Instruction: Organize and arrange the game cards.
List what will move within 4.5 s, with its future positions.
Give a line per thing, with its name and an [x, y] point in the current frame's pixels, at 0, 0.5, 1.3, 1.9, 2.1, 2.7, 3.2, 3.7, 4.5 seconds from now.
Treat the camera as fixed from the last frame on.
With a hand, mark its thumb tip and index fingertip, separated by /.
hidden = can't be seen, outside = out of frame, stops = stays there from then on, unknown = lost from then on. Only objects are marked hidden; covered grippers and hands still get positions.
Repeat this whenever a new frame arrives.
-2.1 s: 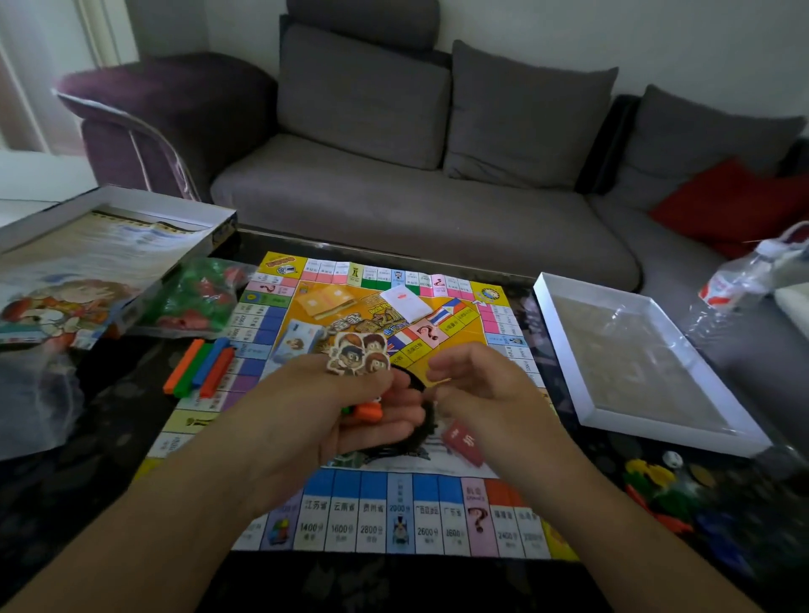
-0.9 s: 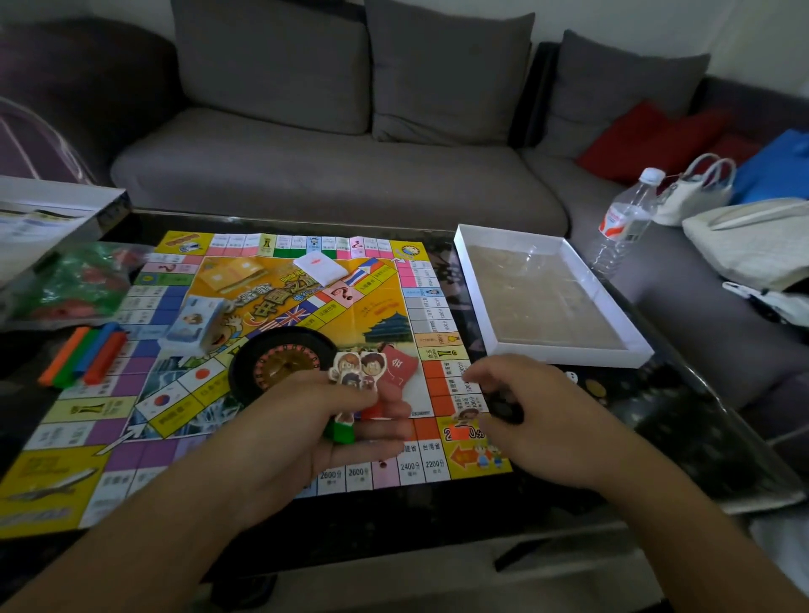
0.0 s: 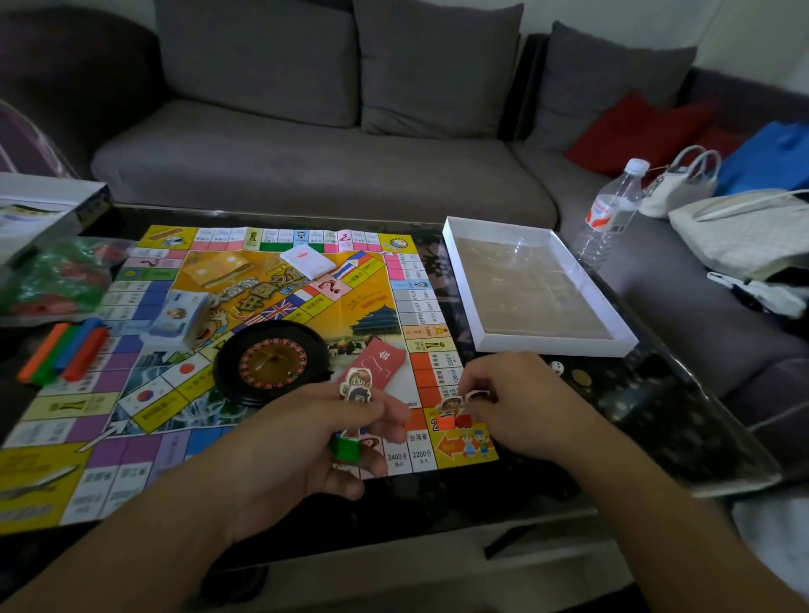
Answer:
character token with blue base: hidden [386, 412] [479, 432] [472, 436] stops
character token with green base: [351, 423] [366, 458] [347, 433] [371, 453] [393, 452] [453, 442] hidden hidden hidden
red stick of stacked markers: [86, 354] [86, 354] [86, 354] [86, 354] [86, 354] [86, 354] [86, 354] [88, 342] [316, 400]
blue stick of stacked markers: [77, 345] [77, 345] [77, 345] [77, 345] [77, 345] [77, 345] [77, 345] [76, 335] [314, 374]
green stick of stacked markers: [57, 355] [57, 355] [57, 355] [57, 355] [57, 355] [57, 355] [57, 355] [62, 335] [289, 380]
orange stick of stacked markers: [43, 353] [43, 353] [43, 353] [43, 353] [43, 353] [43, 353] [43, 353] [50, 327] [280, 370]
left hand: [385, 407]/[409, 422] [409, 471]/[433, 465] [386, 428]/[405, 434] [419, 483]/[440, 458] [439, 500]/[448, 471] [403, 474]/[403, 419] [318, 386]/[325, 384] [106, 343]/[19, 351] [329, 413]/[301, 369]
right hand: [463, 400]/[455, 401] [393, 401]/[387, 413] [478, 425]/[483, 418] [461, 403]/[455, 379] [397, 446]/[395, 442] [448, 438]/[449, 428] [421, 429]/[412, 426] [324, 440]/[304, 449] [309, 368]/[295, 369]

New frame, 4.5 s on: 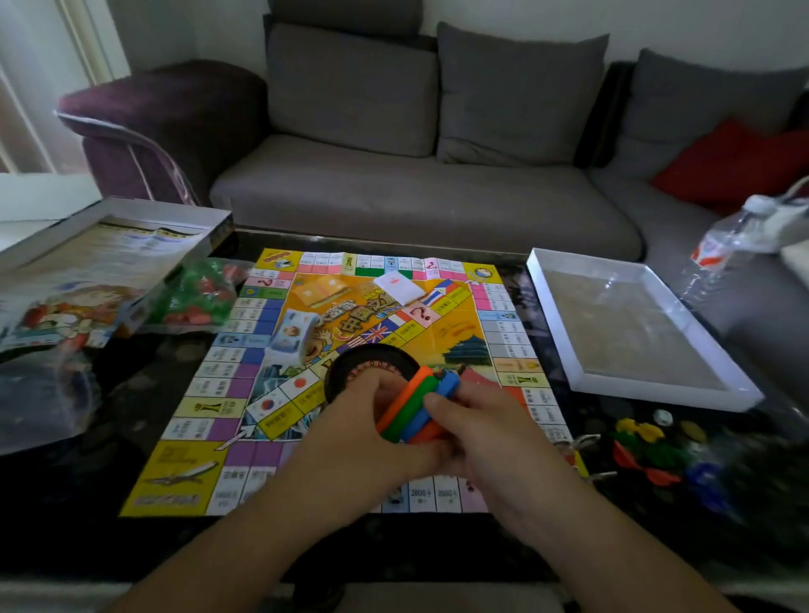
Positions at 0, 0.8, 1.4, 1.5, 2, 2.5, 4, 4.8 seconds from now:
red stick of stacked markers: [432, 430] [430, 449] [382, 534] stops
blue stick of stacked markers: [431, 404] [411, 417] [380, 387] [383, 386] [494, 322] [505, 333] [545, 335] [487, 366]
green stick of stacked markers: [411, 408] [388, 420] [359, 393] [362, 392] [406, 395] [423, 400] [463, 382] [442, 353]
orange stick of stacked markers: [403, 398] [382, 402] [348, 376] [351, 377] [395, 372] [419, 373] [451, 373] [428, 345]
left hand: [455, 446]/[420, 398] [402, 427]/[402, 410] [373, 397]/[371, 383] [376, 397]/[378, 384] [418, 400]/[421, 387] [449, 409]/[447, 406] [485, 394]/[485, 407] [473, 369]/[469, 366]
right hand: [426, 397]/[411, 397] [404, 429]/[412, 413] [368, 568]/[384, 521] [381, 487]/[388, 462] [492, 315]/[485, 330] [497, 333]/[504, 331] [543, 346]/[543, 333] [482, 354]/[483, 339]

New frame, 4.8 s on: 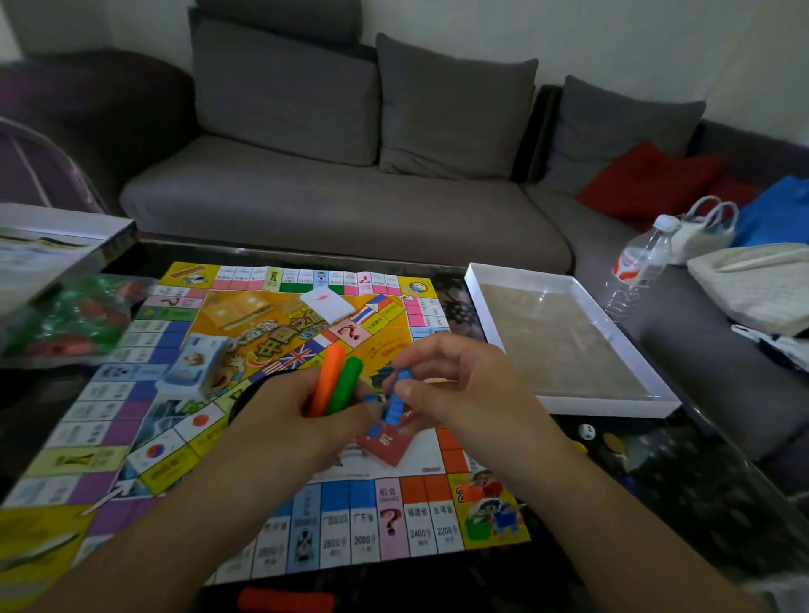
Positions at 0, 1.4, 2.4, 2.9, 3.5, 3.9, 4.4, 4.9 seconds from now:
blue stick of stacked markers: [397, 397] [380, 381] [464, 340] [463, 353] [462, 368] stops
green stick of stacked markers: [343, 387] [333, 382] [322, 396] [311, 380] [328, 382] [317, 273] [307, 255] [307, 258]
orange stick of stacked markers: [326, 379] [308, 370] [301, 381] [283, 369] [248, 399] [180, 313] [176, 304] [43, 357]
left hand: [382, 401]/[377, 398] [357, 386]/[345, 407] [332, 380]/[353, 386] [316, 367]/[342, 363] [280, 395]/[301, 393] [203, 345]/[221, 343] [196, 335]/[209, 327] [80, 365]/[66, 378]
right hand: [394, 382]/[394, 366] [414, 373]/[407, 368] [464, 356]/[470, 343] [375, 346]/[364, 351] [320, 386]/[308, 390] [336, 285]/[325, 276] [330, 260]/[325, 237] [279, 345]/[256, 333]

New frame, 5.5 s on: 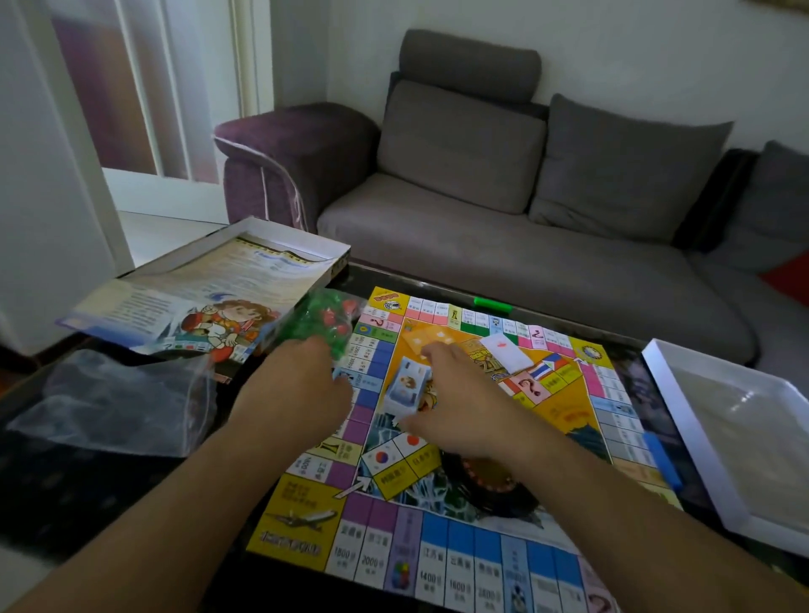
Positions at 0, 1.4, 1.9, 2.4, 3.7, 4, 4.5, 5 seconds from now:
stack of play money: [408, 386] [404, 374] [469, 466] [462, 498] [382, 415] [391, 418] [463, 483] [475, 486]
left hand: [338, 375]/[327, 382] [416, 346]/[421, 360] unknown
right hand: [397, 424]/[416, 350] [386, 417]/[402, 339] [447, 544]/[453, 394] [502, 532]/[522, 455] outside outside/[384, 551] [514, 491]/[517, 502] [540, 488]/[537, 500]

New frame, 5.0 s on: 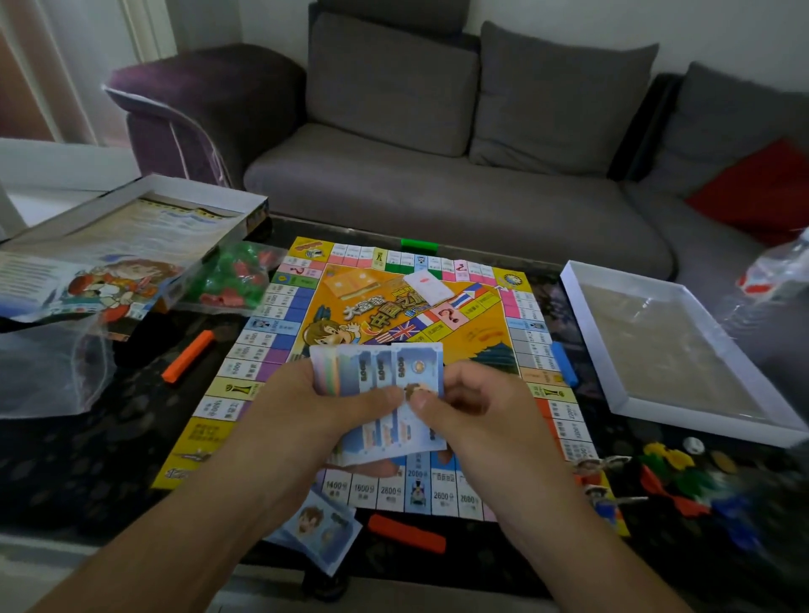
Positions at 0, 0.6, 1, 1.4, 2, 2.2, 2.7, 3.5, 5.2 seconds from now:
stack of play money: [379, 402] [374, 397] [374, 397] [381, 399] [383, 400] [382, 400] [381, 401] [383, 397] [325, 282]
few blue play banknotes: hidden [586, 365] [579, 398] [597, 423] [594, 413] [594, 416] [600, 423] stops
few blue play banknotes: hidden hidden hidden hidden hidden hidden hidden [439, 385] [469, 239]
left hand: [400, 395]/[399, 373] [407, 388]/[404, 367] [410, 392]/[404, 366] [414, 391]/[411, 374] [418, 394]/[412, 374] [417, 393]/[411, 376] [417, 395]/[401, 379] [410, 383]/[410, 365] [349, 266]/[347, 262]
right hand: [415, 387]/[411, 397] [594, 358]/[603, 363] [584, 397]/[584, 387] [593, 409]/[606, 408] [585, 402]/[595, 391] [587, 400]/[595, 395] [601, 394]/[598, 383] [425, 383]/[413, 371] [488, 243]/[483, 243]

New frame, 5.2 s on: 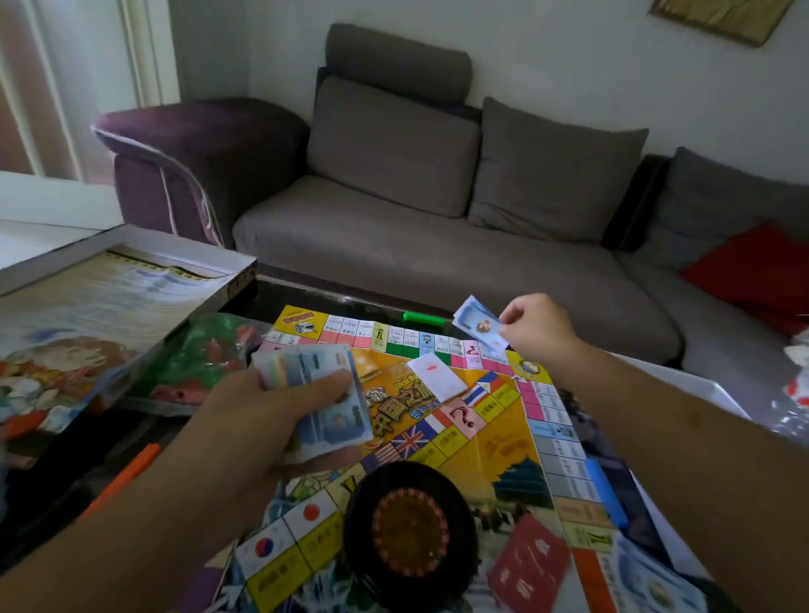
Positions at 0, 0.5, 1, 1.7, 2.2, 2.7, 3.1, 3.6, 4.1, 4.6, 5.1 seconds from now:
stack of play money: [317, 401] [318, 397] [319, 393] [357, 572] [359, 583] [213, 458] [88, 418] [103, 406] [294, 538] outside outside
few blue play banknotes: [482, 324] [466, 330] [470, 339] stops
few blue play banknotes: hidden hidden hidden [428, 513] [411, 554] [347, 552] outside outside [21, 585] stops
right hand: [504, 331]/[499, 330] [482, 334]/[482, 328] [489, 330]/[484, 321] [428, 561]/[426, 566] [413, 573]/[389, 586] [345, 567]/[357, 554] [14, 596]/outside outside [352, 529]/[336, 540] [440, 602]/[421, 563] [461, 587]/[442, 561]

